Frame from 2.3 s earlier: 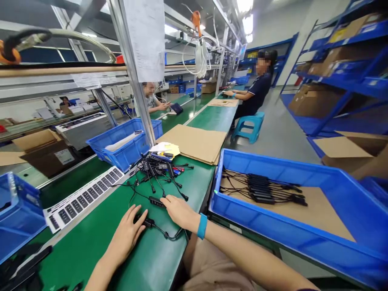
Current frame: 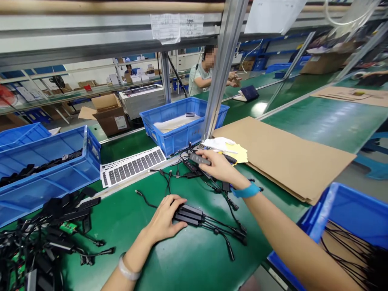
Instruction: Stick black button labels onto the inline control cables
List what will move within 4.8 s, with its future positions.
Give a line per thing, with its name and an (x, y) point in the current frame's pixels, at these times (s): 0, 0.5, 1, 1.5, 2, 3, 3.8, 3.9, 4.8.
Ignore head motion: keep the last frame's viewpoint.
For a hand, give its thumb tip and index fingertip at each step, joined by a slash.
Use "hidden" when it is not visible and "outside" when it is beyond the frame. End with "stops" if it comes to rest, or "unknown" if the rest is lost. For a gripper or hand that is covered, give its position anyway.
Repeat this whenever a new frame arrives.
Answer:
black inline control cable: (200, 159) (202, 194) (202, 194) (196, 207) (196, 209) hidden hidden hidden hidden
bunch of black control cables: hidden hidden hidden hidden hidden (194, 218) outside outside hidden
left hand: (186, 225)/(187, 203) (186, 226)/(182, 212) (187, 227)/(183, 213) (185, 225)/(189, 208) (187, 226)/(195, 202) unknown
right hand: (201, 166)/(195, 154) (205, 217)/(208, 221) (207, 211)/(204, 216) (209, 199)/(204, 197) (218, 190)/(210, 179) (193, 231)/(189, 201) outside outside unknown

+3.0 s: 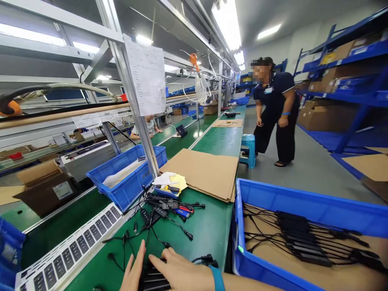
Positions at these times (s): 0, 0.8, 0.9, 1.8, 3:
bunch of black control cables: (155, 280) (331, 226) (336, 239) hidden hidden
bunch of black control cables: hidden hidden hidden (159, 213) (184, 217)
right hand: outside/(149, 259) (343, 237)/(298, 206) (356, 263)/(310, 218) unknown

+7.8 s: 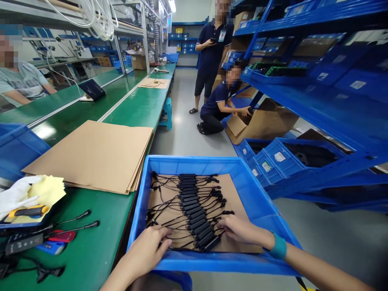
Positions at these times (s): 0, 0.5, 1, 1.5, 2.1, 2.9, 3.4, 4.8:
bunch of black control cables: (205, 234) (204, 236) (204, 238) (204, 239) (202, 240) (202, 240) (202, 240) (198, 238)

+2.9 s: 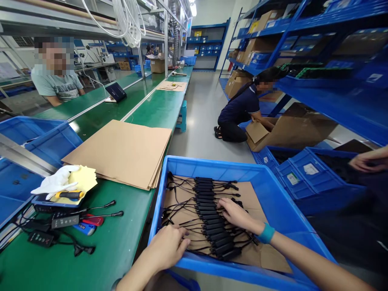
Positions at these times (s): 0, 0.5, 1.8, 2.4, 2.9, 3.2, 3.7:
right hand: (227, 211)/(218, 208) (223, 204)/(216, 198) (232, 260)/(200, 224) (249, 250)/(230, 243) (253, 255)/(235, 248) (249, 252)/(235, 247) (238, 240)/(222, 227)

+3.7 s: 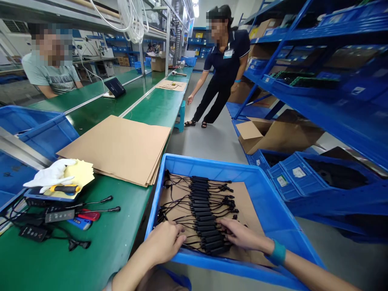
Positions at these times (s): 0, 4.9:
bunch of black control cables: (213, 242) (211, 232)
right hand: (231, 236)/(216, 224) (192, 211)/(190, 213)

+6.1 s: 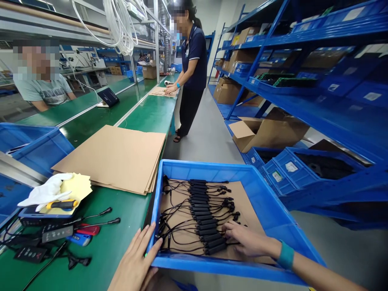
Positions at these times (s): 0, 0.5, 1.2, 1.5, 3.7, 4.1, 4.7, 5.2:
brown cardboard sheet: (115, 157) (115, 157) (115, 157) (115, 157) (120, 158) (123, 153) (181, 167) (188, 186)
right hand: (238, 247)/(228, 243) (229, 232)/(217, 223) (222, 217)/(210, 209) (219, 216)/(210, 210) (130, 186)/(123, 181) (140, 164)/(133, 167) (169, 178)/(141, 177) (212, 163)/(215, 139)

